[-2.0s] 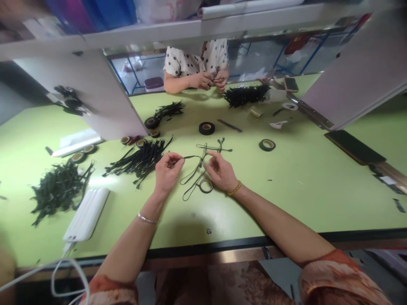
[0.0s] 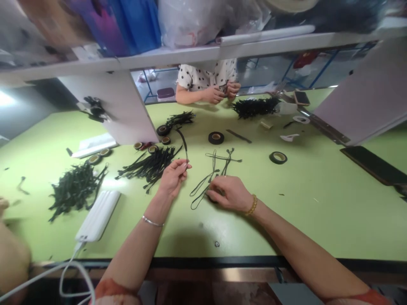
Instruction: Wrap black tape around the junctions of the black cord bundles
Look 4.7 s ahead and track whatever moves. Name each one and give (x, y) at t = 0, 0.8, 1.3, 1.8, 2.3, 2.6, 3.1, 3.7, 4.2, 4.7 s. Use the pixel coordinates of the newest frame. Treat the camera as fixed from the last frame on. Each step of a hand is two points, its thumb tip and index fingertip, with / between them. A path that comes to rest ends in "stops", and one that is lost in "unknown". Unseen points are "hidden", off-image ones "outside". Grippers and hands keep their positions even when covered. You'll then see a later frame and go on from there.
black tape roll: (212, 195) (210, 182) (209, 173) (210, 172) (212, 172) (211, 172) (210, 172) (211, 171) (212, 176) (213, 179)
black looped cord bundle: (185, 150) (187, 153) (212, 162) (221, 164) (218, 162) (220, 163) (224, 164) (222, 170) (222, 169) (228, 183)
left hand: (190, 164)/(187, 163) (192, 167)/(191, 166) (205, 174)/(202, 172) (210, 178)/(208, 176) (209, 180)/(212, 176) (209, 178)/(212, 176) (209, 177)/(208, 176) (210, 177)/(204, 177) (212, 182)/(206, 182) (208, 179)/(210, 182)
right hand: (207, 191)/(214, 193) (212, 189)/(214, 192) (212, 178)/(213, 179) (210, 177)/(216, 180) (211, 176)/(216, 181) (210, 176)/(215, 181) (210, 179)/(212, 178) (241, 158)/(215, 163) (210, 183)/(207, 177) (211, 181)/(209, 180)

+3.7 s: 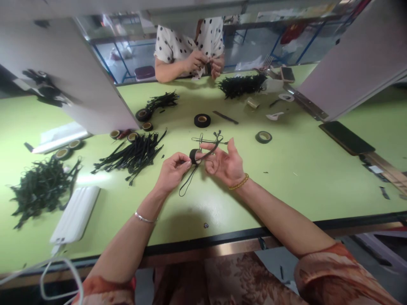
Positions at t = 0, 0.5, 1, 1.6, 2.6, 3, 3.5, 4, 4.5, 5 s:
black tape roll: (196, 157) (198, 161) (199, 165) (201, 164) (198, 166) (194, 159) (203, 178) (201, 169) (206, 162) (203, 166)
black looped cord bundle: (207, 154) (208, 154) (215, 167) (218, 168) (189, 167) (186, 165) (200, 170) (204, 168) (211, 172) (194, 165)
left hand: (195, 163)/(189, 164) (197, 168)/(192, 168) (194, 165)/(196, 168) (198, 173)/(199, 176) (190, 165)/(187, 168) (192, 164)/(191, 169) (195, 172)/(194, 177) (195, 171)/(194, 178) (205, 177)/(202, 181) (195, 165)/(189, 171)
right hand: (226, 139)/(200, 148) (196, 169)/(192, 163) (197, 167)/(195, 166) (207, 149)/(201, 152) (196, 174)/(200, 169) (202, 164)/(205, 162) (200, 160)/(201, 163) (198, 161)/(203, 171) (201, 160)/(209, 152) (202, 165)/(210, 161)

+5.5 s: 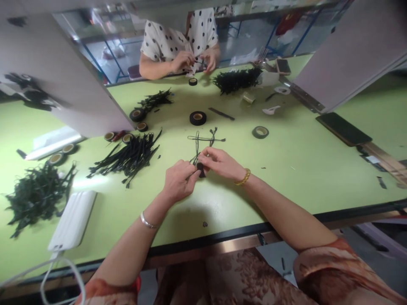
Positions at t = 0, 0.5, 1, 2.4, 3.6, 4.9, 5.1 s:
black tape roll: (202, 170) (201, 163) (200, 162) (204, 174) (202, 160) (203, 169) (203, 166)
black looped cord bundle: (198, 170) (204, 170) (209, 167) (197, 170) (205, 168) (200, 173) (200, 172)
left hand: (198, 171)/(194, 178) (201, 175)/(198, 178) (192, 164)/(186, 175) (195, 173)/(195, 172) (199, 174)/(197, 177) (198, 175)/(196, 177) (198, 175)/(194, 179)
right hand: (196, 158)/(202, 162) (195, 164)/(204, 156) (201, 156)/(211, 156) (199, 163)/(206, 164) (198, 158)/(210, 149) (201, 165)/(206, 165) (200, 163)/(202, 161)

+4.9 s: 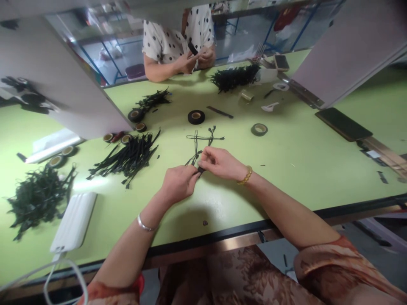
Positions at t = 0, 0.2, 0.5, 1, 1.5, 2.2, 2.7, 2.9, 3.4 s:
black tape roll: (202, 169) (201, 165) (200, 160) (193, 163) (193, 171) (199, 178) (199, 177) (201, 172) (199, 167)
black looped cord bundle: (199, 172) (199, 171) (200, 169) (202, 165) (197, 163) (194, 168) stops
left hand: (197, 174)/(195, 177) (197, 174)/(193, 178) (197, 173)/(195, 178) (196, 165)/(193, 171) (185, 166)/(189, 165) (195, 172)/(192, 173) (201, 175)/(192, 173) (202, 175)/(194, 175) (197, 173)/(194, 171)
right hand: (199, 164)/(204, 164) (198, 163)/(200, 161) (197, 163)/(202, 153) (201, 171)/(200, 157) (199, 171)/(198, 165) (198, 175)/(196, 167) (199, 173)/(198, 171) (201, 171)/(200, 168) (205, 171)/(192, 161)

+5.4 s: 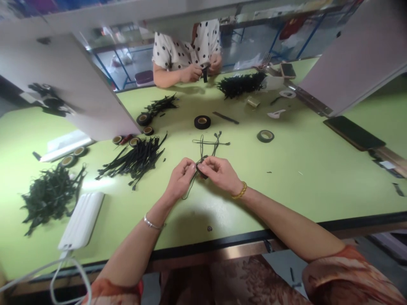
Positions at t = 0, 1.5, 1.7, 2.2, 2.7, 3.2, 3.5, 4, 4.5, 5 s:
black tape roll: (203, 170) (202, 177) (202, 178) (205, 181) hidden hidden hidden (209, 175) stops
black looped cord bundle: (198, 164) (203, 161) (205, 163) (203, 164) (203, 163) (220, 157) (187, 154) (202, 168) (205, 162) (204, 163)
left hand: (194, 166)/(194, 171) (194, 164)/(193, 172) (198, 162)/(193, 173) (203, 171)/(196, 178) (198, 170)/(196, 178) (207, 174)/(201, 179) (185, 155)/(183, 166) (201, 168)/(200, 179) (199, 175)/(202, 167) (197, 170)/(198, 175)
right hand: (197, 166)/(203, 172) (197, 175)/(195, 174) (196, 174)/(196, 175) (199, 176)/(203, 182) (198, 173)/(206, 180) (196, 177)/(200, 183) (203, 177)/(201, 172) (198, 166)/(199, 167) (203, 159)/(206, 161) (200, 160)/(208, 167)

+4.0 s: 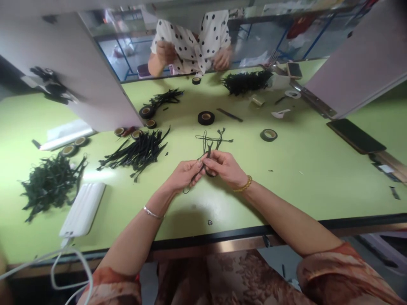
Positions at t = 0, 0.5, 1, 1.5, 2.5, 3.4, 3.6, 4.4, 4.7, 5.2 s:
black looped cord bundle: (205, 163) (209, 157) (208, 158) (204, 157) (164, 144) stops
black looped cord bundle: hidden hidden hidden hidden (198, 163) (211, 174) (216, 179) (206, 164) (208, 158) (195, 163)
left hand: (205, 162)/(202, 173) (203, 169)/(205, 161) (200, 165)/(200, 170) (202, 164)/(198, 163) (194, 167)/(194, 167) (194, 161)/(197, 158) (197, 167)/(204, 164) (196, 166)/(196, 173) (195, 167)/(194, 171) (197, 164)/(193, 167)
right hand: (202, 160)/(203, 161) (208, 153)/(210, 156) (204, 154)/(211, 162) (209, 150)/(215, 155) (214, 145)/(215, 151) (204, 155)/(205, 167) (202, 168)/(209, 178) (216, 159)/(220, 167) (220, 145)/(223, 155) (197, 162)/(196, 161)

